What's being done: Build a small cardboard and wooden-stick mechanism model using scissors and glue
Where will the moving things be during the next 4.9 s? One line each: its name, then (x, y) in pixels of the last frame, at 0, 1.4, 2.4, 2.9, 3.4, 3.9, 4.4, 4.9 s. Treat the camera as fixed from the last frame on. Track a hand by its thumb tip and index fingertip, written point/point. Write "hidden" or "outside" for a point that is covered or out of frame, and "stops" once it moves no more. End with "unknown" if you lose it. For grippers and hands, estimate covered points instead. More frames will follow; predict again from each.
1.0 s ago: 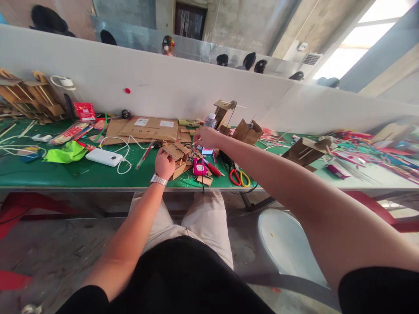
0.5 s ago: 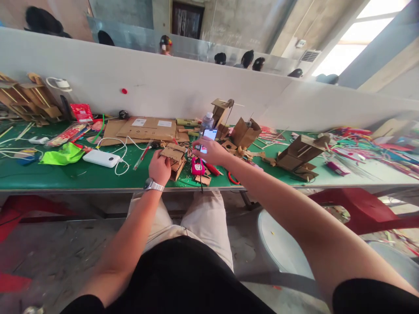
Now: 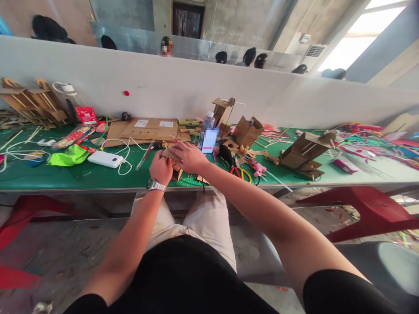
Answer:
right hand: (173, 159)/(169, 148) (179, 154)/(172, 146) (173, 159)/(170, 149) (173, 160)/(170, 150) (171, 160)/(171, 152) (171, 160)/(172, 152) (171, 160)/(168, 152) (174, 150)/(170, 149)

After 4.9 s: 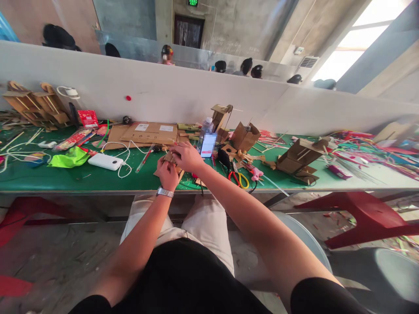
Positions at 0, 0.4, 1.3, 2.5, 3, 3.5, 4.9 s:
left hand: (171, 162)/(174, 161) (177, 175)/(171, 168) (175, 177)/(174, 169) stops
right hand: (174, 153)/(170, 152) (178, 149)/(174, 152) (180, 151)/(177, 153) (180, 161)/(174, 153) (179, 161)/(174, 153) (180, 161)/(173, 153) (186, 163)/(183, 146)

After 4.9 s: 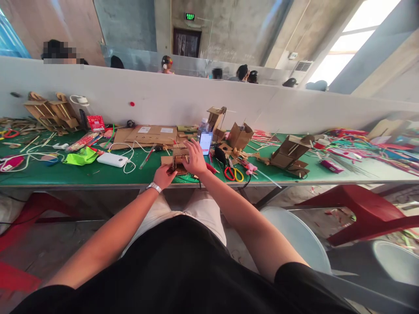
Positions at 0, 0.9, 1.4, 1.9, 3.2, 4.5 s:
pink hot glue gun: (251, 167) (251, 167) (252, 165) (248, 151) hidden (232, 178)
thin brown cardboard scrap: hidden (237, 157) (237, 157) (234, 137) hidden (182, 167)
right hand: (185, 158)/(182, 143) (228, 165)/(228, 165) (252, 162)/(257, 162) (240, 145)/(239, 145) unknown

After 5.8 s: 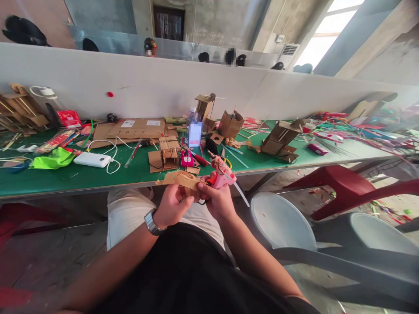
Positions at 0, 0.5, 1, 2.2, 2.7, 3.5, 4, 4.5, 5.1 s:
pink hot glue gun: (223, 174) (223, 176) (222, 177) (248, 172) (248, 172) (236, 175) (232, 179) (218, 174) (217, 179)
thin brown cardboard scrap: (181, 181) (180, 179) (175, 192) hidden (83, 230) hidden hidden hidden hidden
left hand: (197, 193)/(198, 181) (191, 182)/(192, 186) (193, 191)/(201, 180) unknown
right hand: (197, 184)/(209, 181) (198, 187)/(210, 182) (195, 185)/(204, 187) (241, 183)/(241, 176) (237, 186)/(241, 177) (230, 184)/(226, 177) (226, 185)/(223, 181) (212, 182)/(209, 177) (211, 185)/(208, 182)

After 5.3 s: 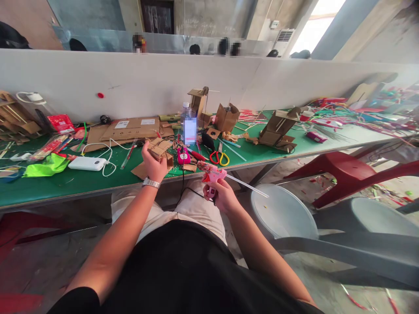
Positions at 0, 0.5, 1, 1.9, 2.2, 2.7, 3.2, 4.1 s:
small cardboard and stick mechanism model: (160, 154) (162, 157) (165, 159) (164, 162) stops
pink hot glue gun: (213, 174) (215, 172) (210, 166) (201, 160) (200, 160) (193, 159) (186, 158) (186, 159)
left hand: (162, 158)/(149, 141) (167, 165)/(153, 145) (171, 159)/(161, 148) (165, 139)/(169, 138) (173, 139)/(172, 146) (170, 134)/(171, 144) stops
right hand: (207, 182)/(204, 179) (209, 180)/(206, 177) (203, 173)/(200, 170) (196, 168)/(192, 166) (193, 167)/(193, 165) (187, 166)/(185, 164) (181, 167)/(181, 165) (180, 167)/(180, 166)

